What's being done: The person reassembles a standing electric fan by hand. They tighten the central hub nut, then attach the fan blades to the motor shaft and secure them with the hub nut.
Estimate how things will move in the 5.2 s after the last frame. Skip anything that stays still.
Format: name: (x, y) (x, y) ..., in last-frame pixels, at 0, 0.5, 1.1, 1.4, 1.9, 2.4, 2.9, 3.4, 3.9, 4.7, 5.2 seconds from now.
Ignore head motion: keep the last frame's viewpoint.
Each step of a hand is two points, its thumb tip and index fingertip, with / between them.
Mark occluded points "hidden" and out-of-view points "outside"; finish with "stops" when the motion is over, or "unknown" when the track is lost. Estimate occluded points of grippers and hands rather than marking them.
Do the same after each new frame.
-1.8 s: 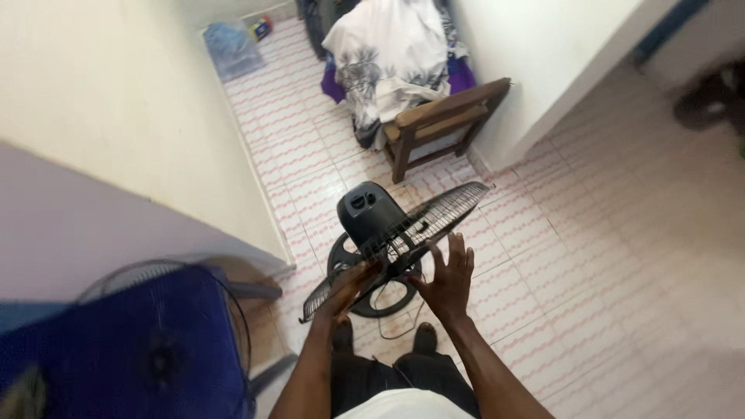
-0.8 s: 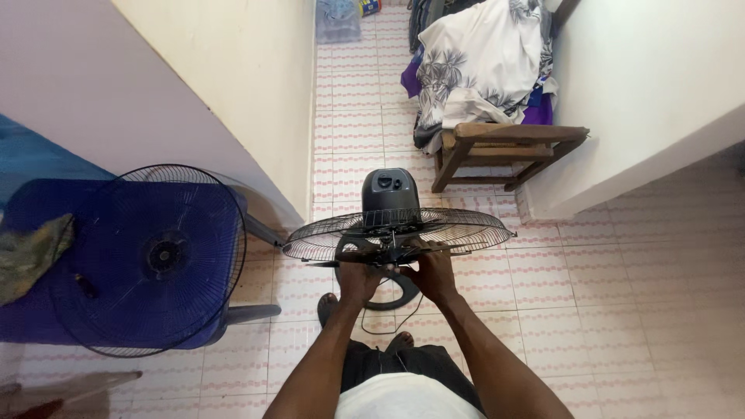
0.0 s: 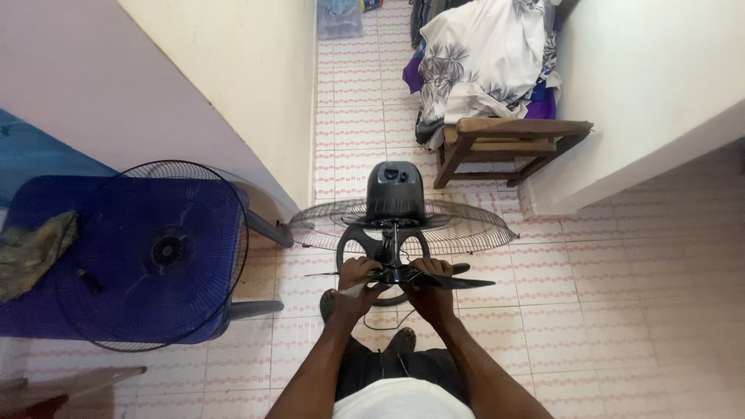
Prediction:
black fan blade assembly: (395, 275) (412, 300) (409, 289) (406, 285) (405, 282) (406, 279) (405, 276) (403, 272) stops
left hand: (394, 284)/(383, 270) (359, 276)/(362, 261) (394, 241)/(395, 244) (402, 241)/(398, 246) (396, 244)/(393, 247) (400, 269)/(402, 262) (397, 263)/(398, 258) (400, 245)/(398, 254) stops
right hand: (402, 279)/(410, 268) (429, 305)/(428, 293) (420, 295)/(423, 284) (418, 292)/(420, 279) (413, 289)/(417, 276) (411, 289)/(421, 265) (412, 283)/(422, 261) (412, 282)/(420, 259) stops

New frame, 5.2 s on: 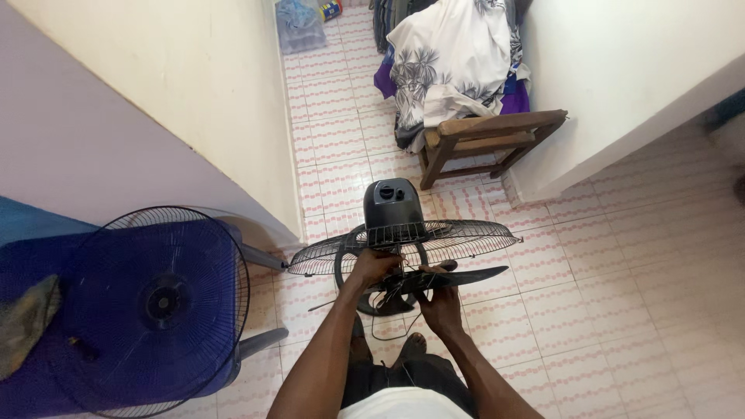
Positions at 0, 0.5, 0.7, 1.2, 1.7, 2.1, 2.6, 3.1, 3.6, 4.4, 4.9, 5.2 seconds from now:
black fan blade assembly: (406, 282) (406, 282) (406, 282) (405, 282) (404, 279) (404, 276) (402, 274) stops
left hand: (401, 259)/(398, 261) (401, 262)/(400, 257) (400, 259)/(399, 259) (400, 261)/(397, 260) (403, 264)/(398, 266) (397, 265)/(396, 264) (384, 289)/(399, 259) (398, 284)/(397, 258) (401, 282)/(396, 257) (393, 284)/(398, 262) (386, 286)/(399, 264) (403, 282)/(401, 259)
right hand: (415, 290)/(422, 268) (414, 290)/(423, 267) (418, 288)/(423, 265) (411, 288)/(418, 271) (409, 286)/(419, 268) (406, 283)/(416, 270) (406, 282)/(417, 267) (407, 278)/(417, 262) stops

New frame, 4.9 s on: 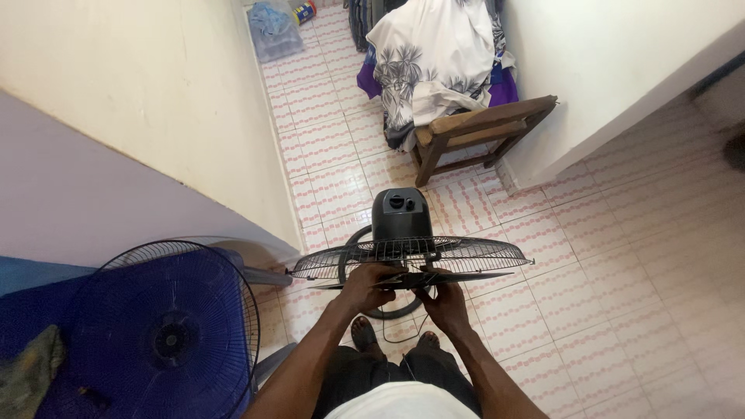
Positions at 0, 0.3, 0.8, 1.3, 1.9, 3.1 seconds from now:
left hand: (391, 296)/(403, 272) (409, 290)/(405, 267) stops
right hand: (413, 288)/(420, 271) (413, 283)/(421, 267) (407, 288)/(401, 288) stops

